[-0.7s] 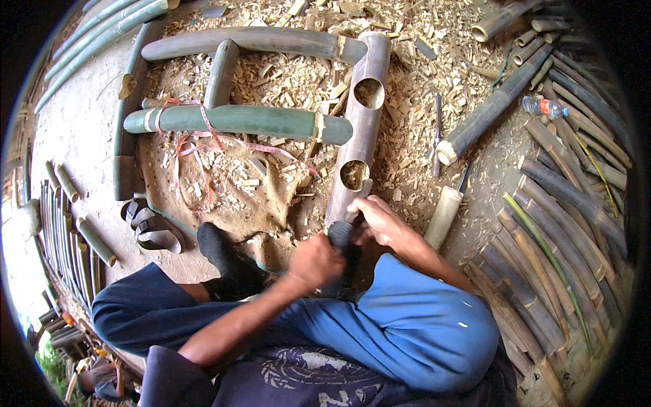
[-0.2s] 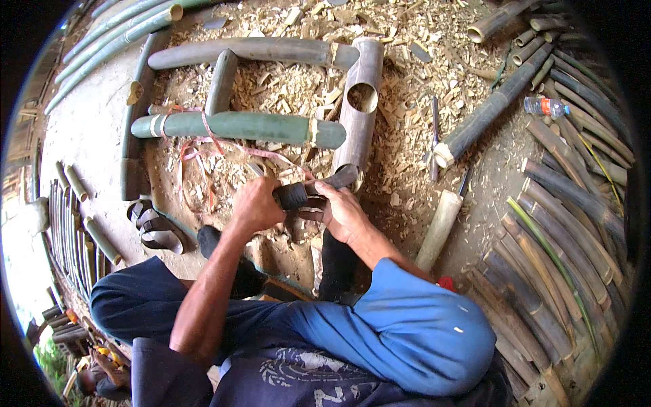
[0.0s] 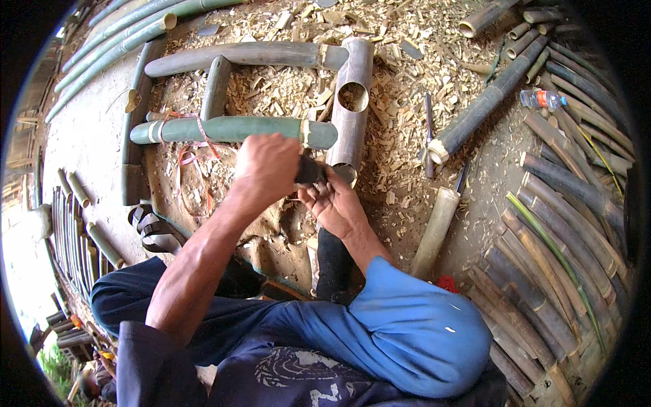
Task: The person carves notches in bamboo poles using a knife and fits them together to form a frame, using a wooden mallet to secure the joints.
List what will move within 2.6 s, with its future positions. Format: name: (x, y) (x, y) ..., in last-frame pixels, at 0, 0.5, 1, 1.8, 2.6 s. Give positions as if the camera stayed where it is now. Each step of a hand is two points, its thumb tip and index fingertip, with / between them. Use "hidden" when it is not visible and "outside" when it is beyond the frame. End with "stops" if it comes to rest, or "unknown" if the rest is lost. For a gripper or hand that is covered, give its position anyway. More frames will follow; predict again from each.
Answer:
carving knife with black wrapped handle: (310, 171) (304, 178) (308, 211) (304, 206) (395, 202)
left hand: (281, 171)/(281, 168) (278, 182)/(275, 177) (293, 234)/(282, 222) (293, 234)/(283, 223) (399, 250)/(416, 220)
right hand: (330, 169)/(317, 166) (322, 169)/(309, 170) (327, 189)/(315, 194) (322, 183)/(315, 187) (391, 211)/(385, 204)

